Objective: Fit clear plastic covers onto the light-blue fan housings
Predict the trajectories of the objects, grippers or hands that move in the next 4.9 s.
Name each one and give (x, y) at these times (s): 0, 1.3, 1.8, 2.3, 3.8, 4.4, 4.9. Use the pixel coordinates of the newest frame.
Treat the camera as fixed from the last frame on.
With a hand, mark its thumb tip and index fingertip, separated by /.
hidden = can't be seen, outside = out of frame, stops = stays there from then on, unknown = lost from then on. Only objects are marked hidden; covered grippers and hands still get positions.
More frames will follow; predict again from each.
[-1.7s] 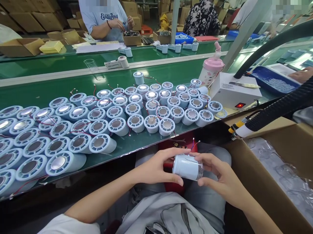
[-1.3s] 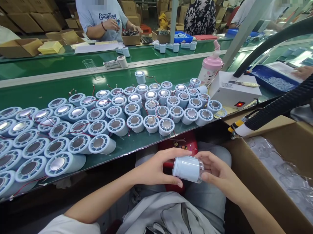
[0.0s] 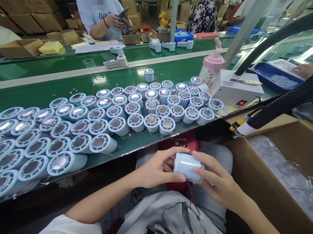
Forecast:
light-blue fan housing: (187, 167) hidden (121, 73) stops
clear plastic cover: (193, 168) hidden (122, 75) stops
light-blue fan housing: (103, 144) (103, 144) (100, 150) (144, 169) (181, 166) (182, 168) (182, 169)

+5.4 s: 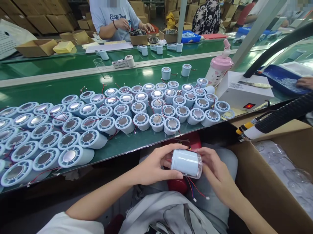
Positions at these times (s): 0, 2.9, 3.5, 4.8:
light-blue fan housing: (186, 163) (161, 71) stops
clear plastic cover: (191, 164) (161, 73) stops
light-blue fan housing: (125, 124) (137, 154) (168, 168) (183, 170)
left hand: (185, 179)/(188, 150) (128, 145)/(139, 146) (175, 185)/(176, 154) (180, 192)/(190, 154)
right hand: (198, 162)/(193, 158) (191, 183)/(181, 166) (180, 173)/(181, 177) (194, 177)/(190, 160)

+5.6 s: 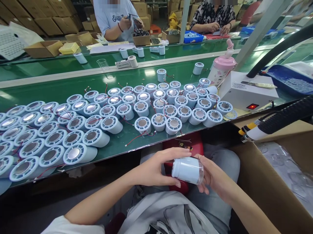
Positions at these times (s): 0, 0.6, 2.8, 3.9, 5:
light-blue fan housing: (186, 170) (186, 167) (156, 77) stops
clear plastic cover: (194, 171) (192, 168) (156, 78) stops
light-blue fan housing: (143, 125) (143, 125) (154, 163) (180, 164) (184, 166)
left hand: (181, 191)/(194, 155) (186, 184)/(190, 152) (156, 143)/(159, 153) (181, 182)/(187, 152) (183, 189)/(190, 149)
right hand: (198, 155)/(189, 164) (200, 175)/(193, 154) unknown

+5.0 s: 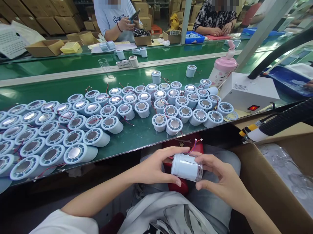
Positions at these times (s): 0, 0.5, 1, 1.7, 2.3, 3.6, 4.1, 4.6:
light-blue fan housing: (185, 167) (186, 168) (185, 169) (189, 164) (235, 144) (221, 167) (215, 171) (214, 175)
clear plastic cover: (193, 169) (194, 170) (193, 170) (196, 166) (237, 147) (224, 169) (216, 172) (216, 176)
left hand: (184, 190)/(191, 149) (183, 192)/(191, 152) (183, 191)/(193, 155) (184, 185)/(193, 147) (235, 148)/(238, 135) (213, 181)/(226, 155) (206, 189)/(221, 156) (202, 195)/(221, 159)
right hand: (194, 182)/(194, 164) (195, 182)/(195, 163) (199, 172)/(193, 159) (199, 152)/(190, 165) (234, 147)/(225, 145) (229, 156)/(209, 172) (221, 186)/(223, 160) (222, 191)/(217, 163)

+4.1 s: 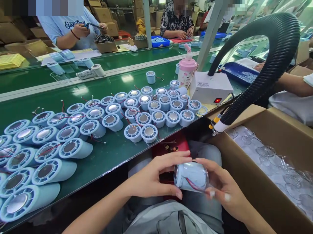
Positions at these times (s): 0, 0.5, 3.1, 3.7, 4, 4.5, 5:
light-blue fan housing: (191, 177) (193, 180) (159, 75) stops
clear plastic cover: (193, 177) (195, 180) (159, 76) stops
light-blue fan housing: (133, 133) (133, 133) (126, 178) (155, 175) (162, 177) (163, 180) (162, 183)
clear plastic cover: hidden hidden (158, 180) (166, 179) (163, 180) (165, 182) (165, 185)
left hand: (184, 201)/(193, 160) (181, 209)/(192, 164) (130, 166)/(138, 163) (166, 194)/(166, 162) (167, 194)/(170, 159) (166, 203)/(170, 158) (166, 207)/(171, 162)
right hand: (200, 190)/(197, 164) (201, 195)/(194, 167) (171, 179)/(153, 171) (168, 173)/(176, 185) (174, 165)/(180, 175) (178, 188)/(173, 168) (178, 181)/(174, 166)

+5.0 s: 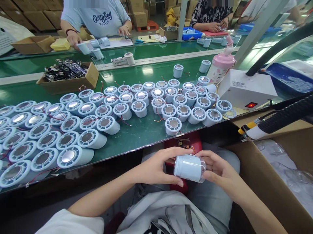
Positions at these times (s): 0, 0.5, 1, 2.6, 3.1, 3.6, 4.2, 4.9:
light-blue fan housing: (188, 168) (189, 170) (191, 170) hidden (150, 62) stops
clear plastic cover: (195, 169) (197, 172) (198, 172) hidden (150, 64) stops
light-blue fan housing: (173, 126) (173, 126) (173, 126) (173, 126) (173, 126) (178, 147) (184, 160) (190, 162)
clear plastic cover: hidden hidden hidden hidden hidden (223, 167) (200, 167) (197, 165)
left hand: (186, 191)/(194, 153) (185, 192)/(195, 154) (186, 192)/(198, 158) unknown
right hand: (201, 171)/(195, 158) (201, 156)/(194, 163) (197, 156)/(195, 185) (294, 151)/(288, 154) unknown

